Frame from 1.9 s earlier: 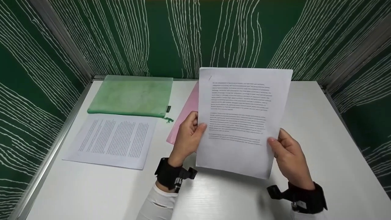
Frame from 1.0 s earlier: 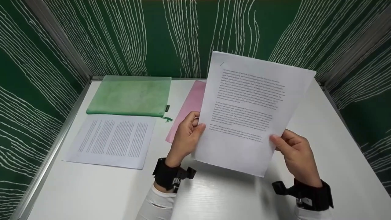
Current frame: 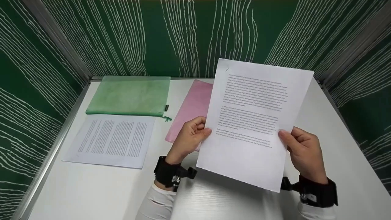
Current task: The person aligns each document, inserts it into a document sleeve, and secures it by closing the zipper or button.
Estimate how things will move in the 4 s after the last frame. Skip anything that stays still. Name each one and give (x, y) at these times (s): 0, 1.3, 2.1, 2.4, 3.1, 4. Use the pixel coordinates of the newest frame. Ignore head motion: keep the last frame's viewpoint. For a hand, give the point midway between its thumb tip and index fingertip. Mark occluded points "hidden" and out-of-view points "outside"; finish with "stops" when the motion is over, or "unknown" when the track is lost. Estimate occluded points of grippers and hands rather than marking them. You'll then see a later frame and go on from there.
stapled white printed document: (252, 122) (292, 114) (291, 119) (290, 119) (287, 125) (283, 141)
pink document sleeve with red zipper: (200, 112) (200, 112) (209, 116) (209, 117) (211, 115) (211, 113)
left hand: (221, 126) (233, 153) (230, 149) (229, 149) (223, 140) (212, 133)
right hand: (285, 127) (320, 124) (322, 126) (322, 126) (324, 128) (322, 135)

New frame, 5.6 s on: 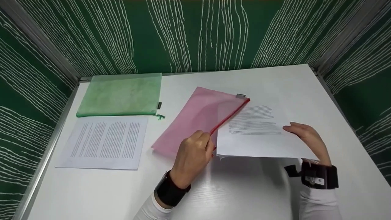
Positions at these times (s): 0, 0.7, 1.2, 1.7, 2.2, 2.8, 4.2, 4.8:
stapled white printed document: (257, 127) (257, 125) (257, 126) (255, 125) (253, 125) (250, 125) (239, 122) (236, 121)
left hand: (216, 142) (222, 147) (219, 155) (218, 157) (215, 154) (215, 148) (223, 142) (226, 139)
right hand: (289, 123) (293, 122) (294, 122) (294, 121) (289, 120) (287, 119) (272, 119) (272, 119)

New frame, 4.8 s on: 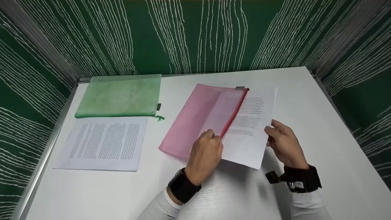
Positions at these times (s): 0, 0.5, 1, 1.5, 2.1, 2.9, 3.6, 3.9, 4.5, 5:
stapled white printed document: (236, 123) (230, 124) (227, 125) (223, 125) (221, 125) (218, 126) (218, 128) (219, 129) (224, 125) (226, 124)
pink document sleeve with red zipper: (205, 120) (205, 124) (209, 124) (212, 125) (213, 125) (216, 126) (217, 128) (218, 129) (224, 125) (226, 124)
left hand: (226, 140) (227, 145) (230, 145) (231, 149) (234, 150) (237, 150) (239, 148) (237, 145) (236, 148) (228, 148)
right hand: (271, 120) (267, 122) (262, 123) (257, 127) (257, 129) (254, 128) (251, 130) (251, 131) (254, 130) (254, 129)

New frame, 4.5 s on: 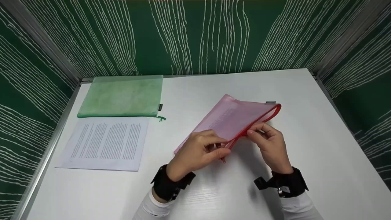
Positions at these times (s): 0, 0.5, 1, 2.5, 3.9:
left hand: (238, 148) (230, 148) (222, 136) (226, 145) (229, 143)
right hand: (255, 131) (256, 130) (255, 125) (228, 149) (232, 144)

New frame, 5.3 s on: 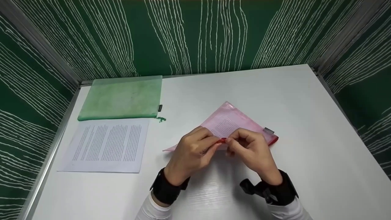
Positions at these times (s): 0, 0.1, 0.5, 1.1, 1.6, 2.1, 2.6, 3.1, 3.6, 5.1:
stapled white printed document: (222, 130) (222, 130) (221, 130) (220, 130) (218, 131) (214, 131) (212, 132) (210, 132) (209, 132) (205, 132)
pink document sleeve with red zipper: (222, 130) (222, 130) (221, 130) (220, 130) (218, 131) (214, 131) (212, 132) (210, 132) (209, 132) (205, 132)
left hand: (228, 141) (228, 140) (226, 140) (225, 140) (224, 141) (223, 142) (222, 143) (219, 142) (215, 141) (211, 139)
right hand: (235, 142) (235, 142) (235, 141) (237, 139) (238, 138) (239, 135) (240, 135) (240, 135) stops

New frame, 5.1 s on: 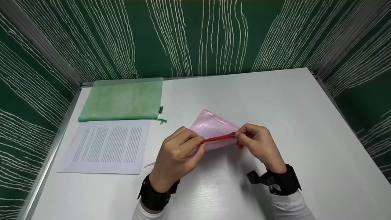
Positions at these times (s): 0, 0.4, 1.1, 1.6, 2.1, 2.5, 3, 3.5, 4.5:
right hand: (244, 136) (245, 135) (247, 133) (248, 133) (249, 131) (250, 132) (250, 131) (251, 131) (254, 129)

